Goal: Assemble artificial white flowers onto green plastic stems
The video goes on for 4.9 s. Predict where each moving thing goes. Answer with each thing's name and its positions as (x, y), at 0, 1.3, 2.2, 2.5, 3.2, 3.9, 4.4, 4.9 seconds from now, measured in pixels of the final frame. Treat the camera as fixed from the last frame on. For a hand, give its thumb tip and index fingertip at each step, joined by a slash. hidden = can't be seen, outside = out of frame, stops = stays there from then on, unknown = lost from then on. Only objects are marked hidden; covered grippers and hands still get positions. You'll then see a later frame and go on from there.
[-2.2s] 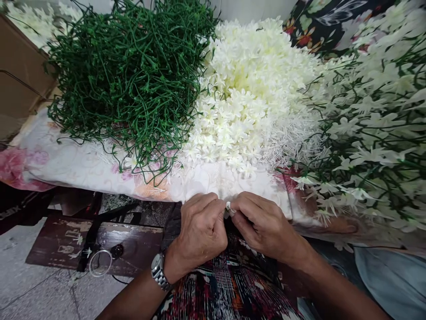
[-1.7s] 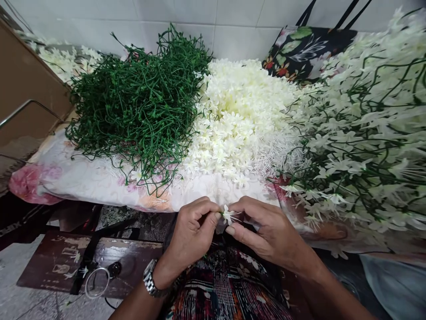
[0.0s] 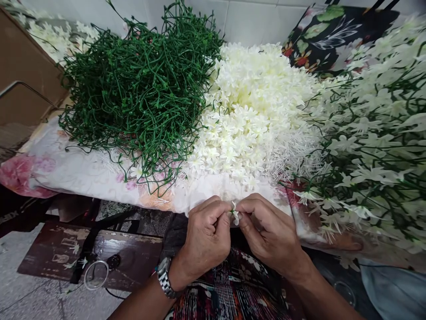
white artificial flower: (235, 214) (237, 215) (239, 216) (236, 215) (236, 208) (226, 205) (237, 215) (237, 211)
left hand: (225, 211)/(233, 226) (232, 212)/(231, 224) (225, 218)/(236, 228) (224, 215)/(234, 225) (223, 210)/(233, 223) (223, 208)/(222, 216) (229, 214)/(232, 224) (226, 211)/(239, 220)
right hand: (241, 211)/(237, 217) (247, 214)/(237, 223) (247, 214)/(242, 222) (245, 212)/(241, 219) (243, 205)/(238, 213) (264, 215)/(258, 210) (253, 218)/(248, 217) (245, 210)/(241, 214)

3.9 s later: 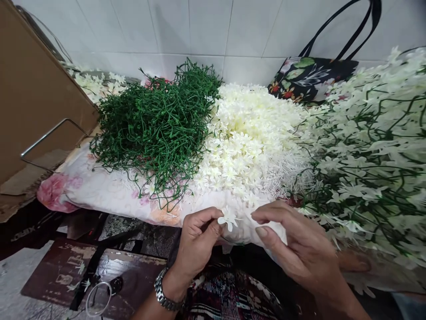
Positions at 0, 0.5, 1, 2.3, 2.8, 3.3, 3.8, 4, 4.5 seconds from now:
green plastic stem: hidden hidden (233, 225) hidden (219, 220) (221, 207) (196, 220) (184, 219) (178, 214)
white artificial flower: (228, 218) (237, 226) (238, 224) (224, 217) (203, 231) (208, 216) (186, 231) (174, 229) (169, 224)
white artificial flower: hidden hidden hidden hidden hidden (243, 212) (217, 227) (205, 222) (198, 214)
left hand: (225, 220)/(225, 228) (231, 225)/(234, 236) (229, 224)/(240, 233) (230, 221)/(224, 220) (225, 220)/(229, 226) (237, 210)/(232, 213) (212, 220)/(210, 225) (199, 216)/(198, 221) (190, 210)/(191, 216)
right hand: (261, 227)/(255, 222) (250, 228)/(246, 226) (245, 223)/(241, 226) (251, 233)/(238, 236) (257, 204)/(251, 205) (260, 218)/(249, 219) (231, 213)/(220, 208) (210, 191)/(205, 196) (220, 201)/(218, 209)

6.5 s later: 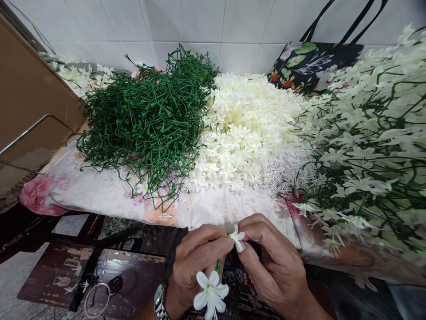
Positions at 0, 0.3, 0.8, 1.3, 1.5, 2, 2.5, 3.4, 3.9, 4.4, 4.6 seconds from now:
green plastic stem: (218, 265) (217, 253) (228, 263) (236, 285) (240, 291) (237, 268) (239, 245) (231, 240) (232, 238) (239, 245) (239, 245)
white artificial flower: (210, 292) (212, 281) (220, 289) (231, 310) (238, 315) (226, 305) (215, 256) (210, 247) (209, 251) (217, 264) (221, 264)
white artificial flower: (236, 237) (239, 235) (245, 238) (252, 246) (252, 248) (252, 248) (249, 245) (245, 242) (248, 236) (248, 243) (246, 243)
left hand: (226, 251)/(236, 247) (235, 240)/(240, 244) (241, 249)/(249, 253) (247, 266)/(253, 257) (249, 287)/(262, 261) (245, 257)/(253, 254) (249, 241)/(249, 249) (239, 239)/(239, 242) (236, 238)/(240, 241) (237, 244)/(246, 254) (236, 244)/(245, 255)
right hand: (245, 242)/(240, 248) (245, 239)/(243, 244) (252, 241)/(248, 244) (259, 248)/(256, 256) (258, 248)/(256, 256) (256, 246)/(255, 255) (254, 243)/(251, 250) (246, 257)/(247, 217) (251, 238)/(250, 245) (259, 246)/(255, 256) (256, 244)/(253, 255)

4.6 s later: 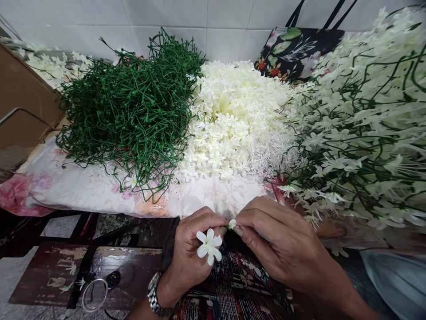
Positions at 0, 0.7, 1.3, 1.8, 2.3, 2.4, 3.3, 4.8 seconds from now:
green plastic stem: (226, 227) (225, 219) hidden hidden (228, 219) (228, 217) (230, 212) (230, 212)
white artificial flower: (209, 245) (219, 227) (219, 223) (208, 222) (219, 231) (219, 227) (219, 221) (224, 225)
white artificial flower: (232, 224) (230, 214) (226, 212) (230, 215) (232, 216) (232, 214) (232, 208) (230, 205)
left hand: (223, 227)/(232, 235) (221, 222)/(224, 235) (219, 221)/(218, 234) (223, 218)/(224, 228) (221, 222)/(231, 232) (220, 220)/(229, 229) (219, 216)/(229, 222) (223, 212)/(229, 223)
right hand: (240, 224)/(238, 234) (236, 215)/(234, 225) (233, 212)/(229, 224) (237, 229)/(234, 210) (239, 217)/(235, 224) (240, 215)/(234, 222) (238, 214)/(233, 215) (236, 209)/(234, 215)

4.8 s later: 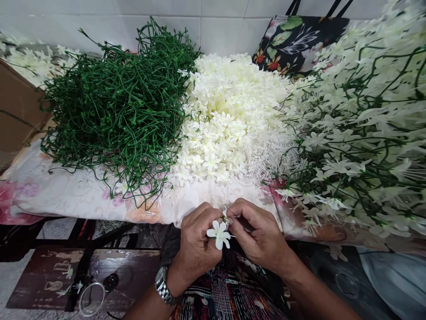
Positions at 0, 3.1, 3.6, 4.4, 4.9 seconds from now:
green plastic stem: hidden hidden (196, 206) (211, 210) (199, 193)
left hand: (218, 220)/(224, 233) (152, 199)/(162, 208) (185, 213)/(196, 212) (206, 205)/(215, 214) (207, 195)/(210, 197)
right hand: (232, 218)/(229, 224) (247, 201)/(245, 207) (208, 202)/(198, 208) (242, 227)/(233, 237) (231, 180)/(229, 189)

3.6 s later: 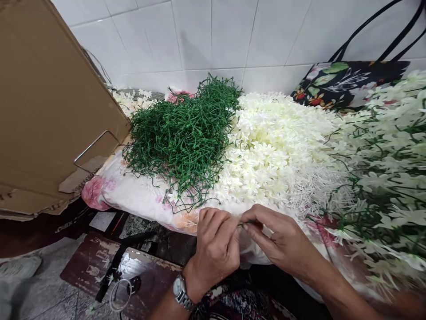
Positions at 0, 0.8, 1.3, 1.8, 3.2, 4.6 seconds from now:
green plastic stem: (240, 223) (257, 230) (242, 211) (256, 221) (242, 214) (252, 238)
white artificial flower: hidden hidden hidden (270, 223) (261, 216) (275, 224)
left hand: (230, 227)/(240, 229) (252, 223)/(260, 235) (251, 215)/(253, 218) (259, 219)/(266, 228) (254, 213)/(253, 217) (262, 228)/(273, 227)
right hand: (252, 222)/(243, 225) (292, 254)/(281, 263) (273, 205)/(269, 215) (291, 214)/(281, 217) (288, 217)/(278, 223) (286, 228)/(277, 219)

